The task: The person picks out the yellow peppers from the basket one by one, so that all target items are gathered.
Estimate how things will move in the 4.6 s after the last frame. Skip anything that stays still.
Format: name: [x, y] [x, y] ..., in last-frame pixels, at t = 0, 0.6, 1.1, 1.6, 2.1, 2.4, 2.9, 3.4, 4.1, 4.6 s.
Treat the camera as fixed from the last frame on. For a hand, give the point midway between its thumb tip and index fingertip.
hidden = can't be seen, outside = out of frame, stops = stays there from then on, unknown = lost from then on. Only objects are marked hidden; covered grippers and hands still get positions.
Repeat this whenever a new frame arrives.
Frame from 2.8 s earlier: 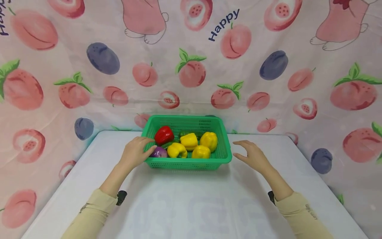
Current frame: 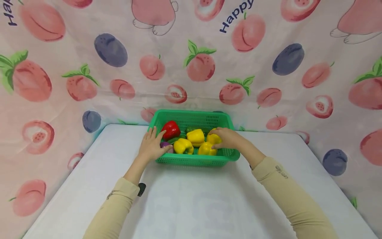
right hand: [211, 141] [208, 142] [206, 144] [204, 146] [202, 148] [202, 149] [202, 149] [203, 149] [205, 146] [206, 140]

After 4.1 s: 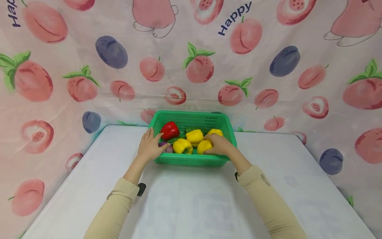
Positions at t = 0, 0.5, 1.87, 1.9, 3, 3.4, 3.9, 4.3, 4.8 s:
yellow bell pepper: [206, 147] [206, 143] [214, 142] [214, 142] [224, 145] [229, 147] [239, 148] [245, 146] [249, 143]
right hand: [204, 146] [205, 140] [218, 134] [219, 134] [231, 136] [234, 140] [244, 140] [250, 138] [254, 136]

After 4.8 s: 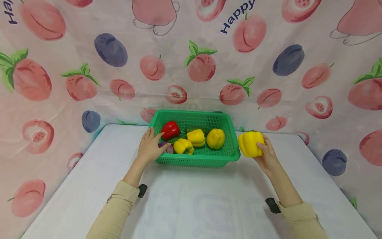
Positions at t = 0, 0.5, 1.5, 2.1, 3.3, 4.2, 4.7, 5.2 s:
yellow bell pepper: [251, 144] [250, 140] [247, 136] [246, 137] [244, 137] [240, 137] stops
right hand: [257, 137] [255, 134] [250, 129] [248, 131] [244, 131] [240, 134] stops

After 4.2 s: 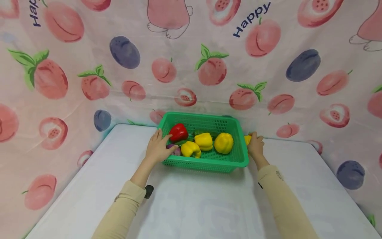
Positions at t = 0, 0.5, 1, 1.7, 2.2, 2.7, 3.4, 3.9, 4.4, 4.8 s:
right hand: [249, 139] [251, 140] [250, 139] [252, 135] [253, 131] [248, 126] [236, 120] [228, 120] [223, 120] [220, 122]

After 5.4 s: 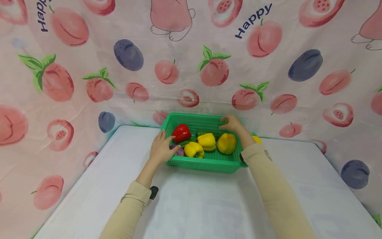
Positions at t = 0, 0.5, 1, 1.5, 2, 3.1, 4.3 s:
yellow bell pepper: [227, 143] [227, 143] [226, 144] [226, 143] [226, 139] [229, 131] [235, 130]
right hand: [219, 125] [222, 133] [223, 138] [221, 138] [222, 134] [227, 127] [236, 124]

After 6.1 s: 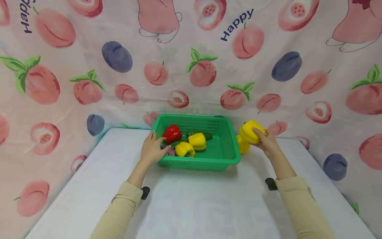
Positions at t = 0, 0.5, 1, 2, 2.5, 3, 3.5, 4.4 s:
yellow bell pepper: [252, 132] [257, 136] [263, 138] [262, 143] [260, 144] stops
right hand: [254, 129] [261, 132] [267, 135] [266, 141] [262, 141] stops

